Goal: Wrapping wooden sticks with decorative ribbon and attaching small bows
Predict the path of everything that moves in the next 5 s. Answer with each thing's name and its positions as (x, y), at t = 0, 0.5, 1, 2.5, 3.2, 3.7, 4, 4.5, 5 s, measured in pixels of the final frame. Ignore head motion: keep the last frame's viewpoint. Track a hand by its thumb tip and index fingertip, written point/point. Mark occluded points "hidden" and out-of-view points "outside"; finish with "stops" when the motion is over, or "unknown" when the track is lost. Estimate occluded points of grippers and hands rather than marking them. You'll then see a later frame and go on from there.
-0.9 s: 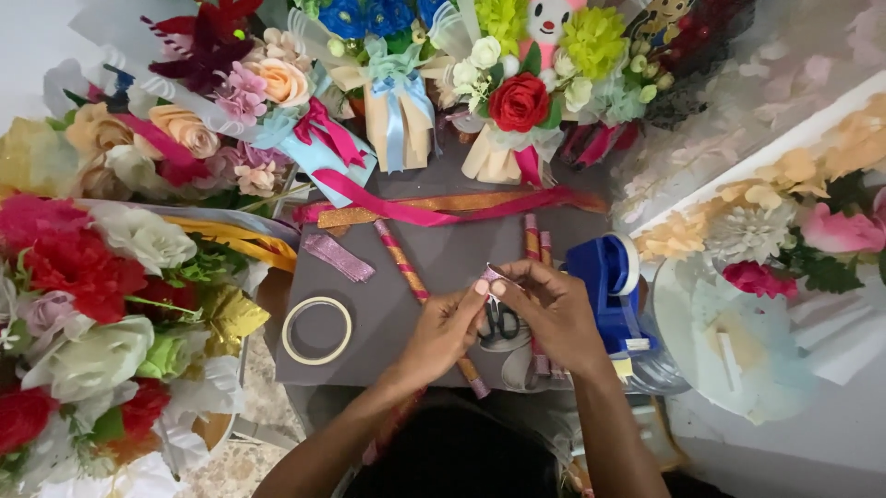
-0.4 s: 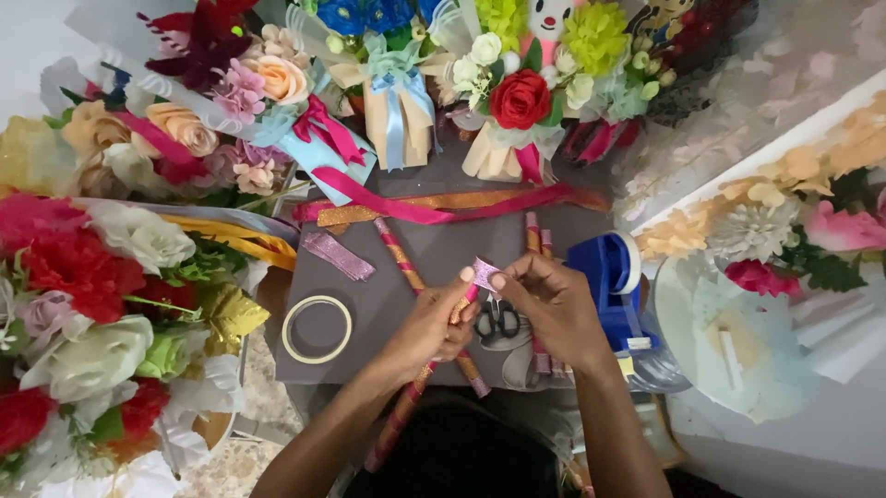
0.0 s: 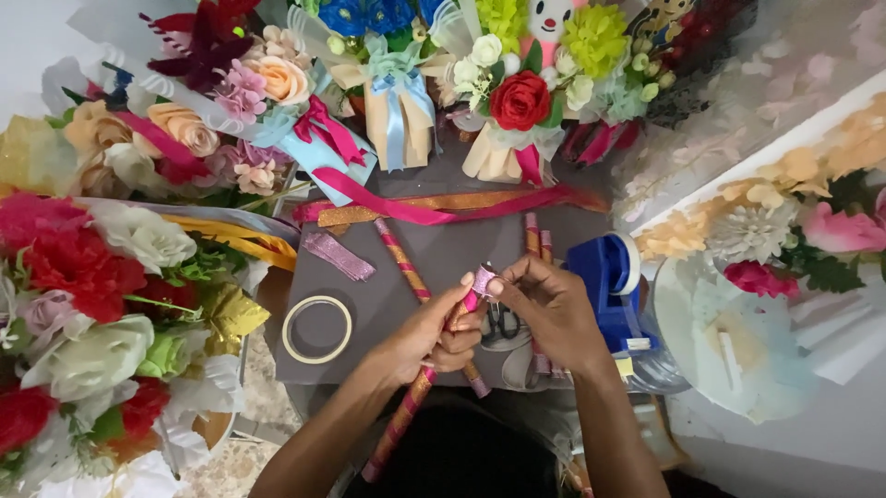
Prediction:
stick wrapped in pink and gold ribbon: (426, 375) (425, 375) (420, 383) (422, 415) (441, 423) (438, 424) (432, 416) (420, 380) (419, 378)
left hand: (469, 274)/(461, 323) (465, 271)/(480, 329) (468, 277)/(471, 320) (486, 339)/(485, 372) (495, 357)/(488, 395) (495, 349)/(490, 393) (491, 330)/(490, 368) (464, 281)/(471, 315) (464, 279)/(472, 316)
right hand: (489, 283)/(493, 290) (489, 284)/(484, 276) (485, 284)/(485, 285) (494, 336)/(491, 325) (634, 385)/(623, 394) (634, 386)/(630, 386) (606, 372)/(605, 368) (489, 280)/(487, 283) (485, 270)/(484, 276)

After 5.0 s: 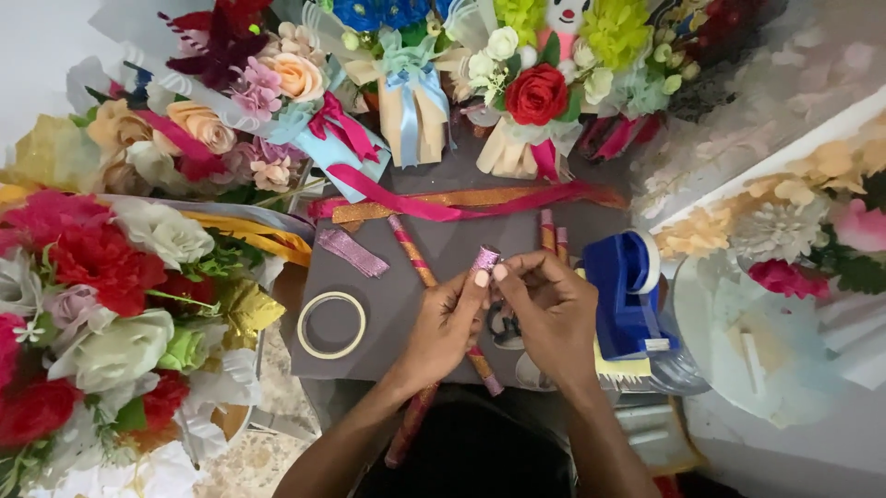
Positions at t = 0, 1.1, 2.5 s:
stick wrapped in pink and gold ribbon: (433, 376) (433, 384) (432, 302)
left hand: (479, 277)/(486, 314) (484, 278)/(486, 324) (419, 279)/(408, 280)
right hand: (501, 268)/(499, 274) (500, 278)/(493, 266) (433, 347)/(444, 346)

